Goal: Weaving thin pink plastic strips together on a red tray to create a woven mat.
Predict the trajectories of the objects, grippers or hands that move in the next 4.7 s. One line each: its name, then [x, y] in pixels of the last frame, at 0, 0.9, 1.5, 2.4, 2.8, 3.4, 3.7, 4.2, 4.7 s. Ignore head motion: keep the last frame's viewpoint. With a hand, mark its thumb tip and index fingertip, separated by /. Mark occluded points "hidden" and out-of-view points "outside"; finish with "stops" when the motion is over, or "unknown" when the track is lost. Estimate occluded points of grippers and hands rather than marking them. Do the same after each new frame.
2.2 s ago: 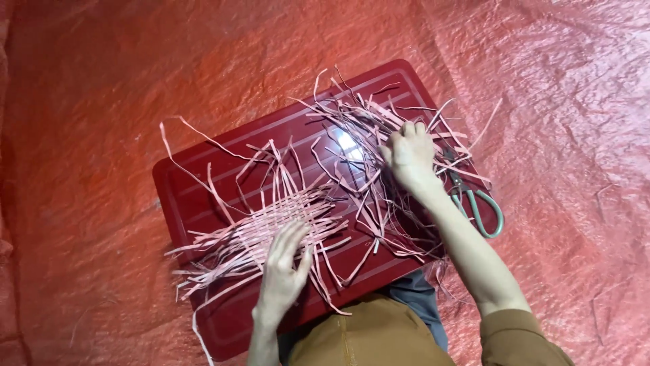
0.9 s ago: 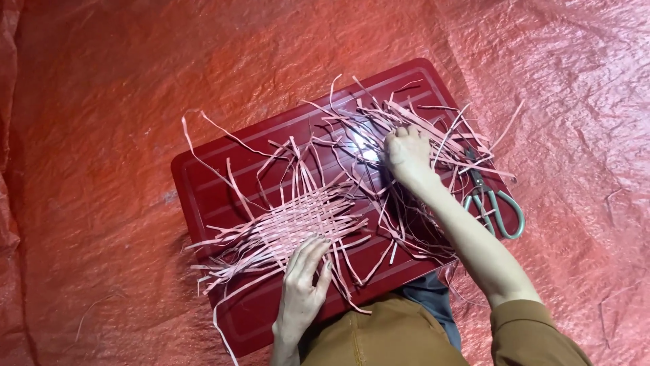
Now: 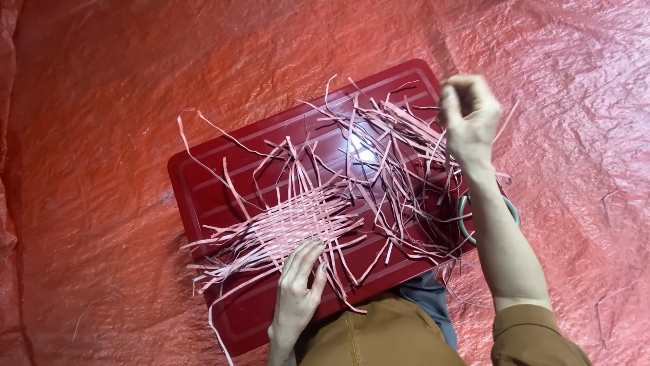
long thin pink plastic strip: hidden [413, 132] [423, 99] [437, 177] [469, 177] [524, 228] [497, 189] [351, 233] [328, 200]
left hand: [324, 267]/[322, 245] [320, 267]/[319, 245] [320, 266]/[320, 246] [394, 222]/[405, 186] [426, 215]/[426, 164] [427, 217]/[430, 189] [412, 270]/[418, 246] [258, 242]/[267, 228] [231, 250]/[254, 235]
right hand: [447, 87]/[445, 86] [409, 130]/[410, 127] [429, 95]/[433, 92] [465, 148]/[462, 147] [479, 180]/[470, 179] [559, 227]/[556, 224] [506, 184]/[501, 179] [394, 238]/[411, 242] [366, 176]/[366, 173]

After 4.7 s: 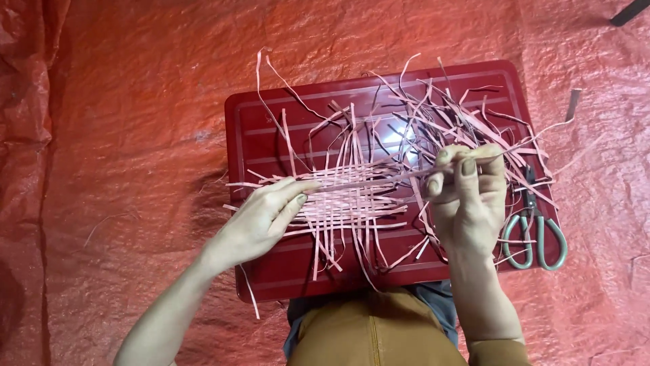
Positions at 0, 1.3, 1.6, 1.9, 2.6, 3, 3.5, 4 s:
long thin pink plastic strip: [416, 174] [410, 181] [409, 183] [413, 195] [406, 180] [414, 194] [427, 157] [432, 133]
left hand: [300, 197]/[323, 190] [273, 221]/[294, 229] [287, 242]/[306, 236] [292, 255]/[312, 240] [273, 221]/[289, 223] [278, 271]/[291, 285] [209, 204]/[201, 166] [328, 155]/[341, 138]
right hand: [468, 160]/[466, 158] [466, 164]/[460, 156] [463, 157]/[470, 165] [474, 162]/[477, 167] [501, 150]/[509, 161] [518, 135]/[527, 151] [522, 139]/[535, 148] [511, 139]/[520, 136]

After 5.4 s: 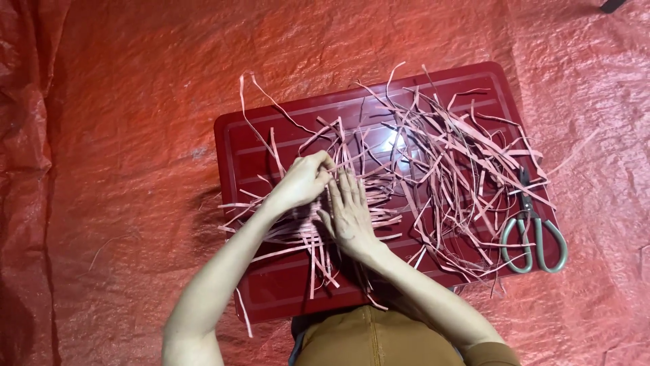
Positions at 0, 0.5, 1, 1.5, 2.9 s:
long thin pink plastic strip: [391, 171] [400, 128] [406, 123] [398, 116] [392, 120]
left hand: [325, 176]/[334, 173] [365, 160]/[360, 158] [369, 162]/[366, 163] [349, 154]/[352, 152] [346, 153]/[343, 148]
right hand: [317, 212]/[330, 183] [326, 217]/[341, 194] [325, 215]/[337, 188] [323, 215]/[332, 184] [323, 216]/[331, 186]

